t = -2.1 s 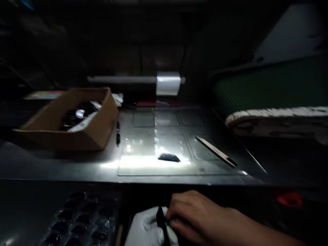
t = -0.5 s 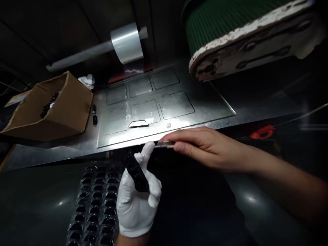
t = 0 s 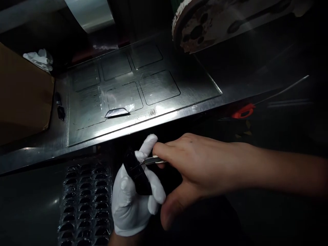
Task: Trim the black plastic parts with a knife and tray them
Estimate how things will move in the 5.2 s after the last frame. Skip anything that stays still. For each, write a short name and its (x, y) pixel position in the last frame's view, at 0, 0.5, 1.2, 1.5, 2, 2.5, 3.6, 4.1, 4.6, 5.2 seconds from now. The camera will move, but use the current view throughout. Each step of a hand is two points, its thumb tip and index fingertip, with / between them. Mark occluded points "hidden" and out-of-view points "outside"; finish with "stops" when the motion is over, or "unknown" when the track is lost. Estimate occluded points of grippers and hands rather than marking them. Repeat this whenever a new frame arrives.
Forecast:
craft knife with cream handle: (160, 160) (158, 160) (158, 157) (157, 157) (157, 158) (158, 158) (190, 99) (182, 78) (188, 77) (188, 77)
black trapezoid plastic part: (137, 171) (138, 170) (136, 171) (136, 171) (136, 170) (138, 166) (162, 153) (116, 162) (114, 159) (116, 158)
left hand: (122, 176)/(143, 152) (125, 171)/(147, 149) (126, 172)/(142, 151) (123, 171)/(143, 150) (122, 169)/(143, 155) (127, 163)/(147, 150) (165, 163)/(161, 150) (108, 163)/(116, 150) (108, 161)/(108, 149) (110, 158)/(113, 148)
right hand: (164, 225)/(160, 168) (152, 209)/(162, 167) (152, 203)/(161, 161) (151, 203)/(159, 160) (150, 196)/(159, 158) (152, 188)/(159, 156) (177, 108)/(182, 109) (175, 79)/(172, 68) (211, 128)/(204, 140) (197, 130)/(195, 140)

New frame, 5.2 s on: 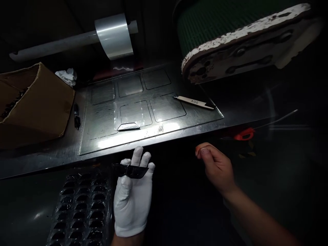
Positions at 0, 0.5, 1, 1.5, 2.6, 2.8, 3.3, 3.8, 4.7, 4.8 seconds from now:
craft knife with cream handle: (195, 103) (189, 98) (160, 166) (162, 164) (176, 164) (175, 165) (178, 165) (166, 178) stops
black trapezoid plastic part: (131, 171) (149, 181) (146, 193) (152, 189) (161, 189) (160, 190) (162, 191) (140, 178) stops
left hand: (126, 171)/(128, 161) (144, 176)/(151, 168) (142, 190)/(153, 179) (151, 185)/(157, 177) (163, 184)/(168, 181) (161, 182)/(168, 182) (162, 182)/(170, 182) (137, 177)/(139, 167) (138, 178)/(138, 169) (139, 178)/(137, 170)
right hand: (203, 150)/(201, 159) (191, 100)/(187, 97) (167, 170)/(152, 159) (169, 166)/(158, 156) (184, 167)/(180, 168) (182, 172)/(184, 175) (179, 171)/(187, 174) (177, 176)/(170, 172) (178, 178)/(171, 176) (177, 178)/(170, 175)

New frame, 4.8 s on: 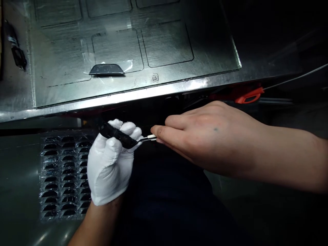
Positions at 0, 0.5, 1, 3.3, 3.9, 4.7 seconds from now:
craft knife with cream handle: (153, 137) (153, 129) (207, 45) (220, 40) stops
black trapezoid plastic part: (118, 135) (112, 135) (116, 126) (124, 120) (103, 110) (94, 116)
orange air blow gun: (250, 96) (250, 96) hidden (258, 95) (251, 96) (251, 96)
left hand: (119, 133)/(116, 124) (111, 136)/(108, 123) (108, 119)/(110, 108) (111, 111)/(127, 104) (84, 105)/(111, 91) (62, 113)/(81, 100)
right hand: (170, 135)/(160, 133) (165, 126)/(156, 118) (214, 70)/(212, 55) (238, 94)/(246, 90) (207, 111)/(205, 116) (181, 121)/(182, 125)

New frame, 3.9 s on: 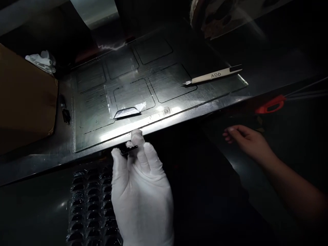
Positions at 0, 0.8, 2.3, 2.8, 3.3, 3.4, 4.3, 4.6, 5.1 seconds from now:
craft knife with cream handle: (214, 75) (214, 75) (214, 75) (207, 69) (199, 62) (170, 70) (187, 89) (184, 72) (192, 70)
black trapezoid plastic part: (127, 150) (119, 156) (121, 101) (125, 101) stops
black trapezoid plastic part: (127, 113) (127, 113) (127, 113) (127, 113) (127, 113) (127, 113) (127, 113) (131, 112) (131, 171)
left hand: (115, 151)/(135, 135) (99, 161)/(113, 148) unknown
right hand: (225, 128)/(225, 132) (200, 142)/(201, 144) (129, 95)/(135, 98) (153, 86)/(154, 88) (196, 64)/(186, 63) (171, 74)/(160, 71) (194, 79)/(176, 81) (190, 73)/(180, 63) (145, 173)/(140, 165)

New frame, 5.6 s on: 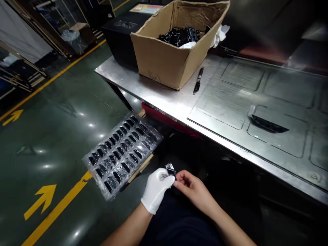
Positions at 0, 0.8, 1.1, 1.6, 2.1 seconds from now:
left hand: (175, 177)/(172, 180) (153, 134)/(149, 134) (151, 137)/(147, 136) (146, 128)/(142, 126) (145, 130)/(142, 127)
right hand: (174, 181)/(177, 182) (206, 179)/(203, 180) (229, 200)/(222, 198) (221, 203)/(215, 201) (212, 195)/(208, 195)

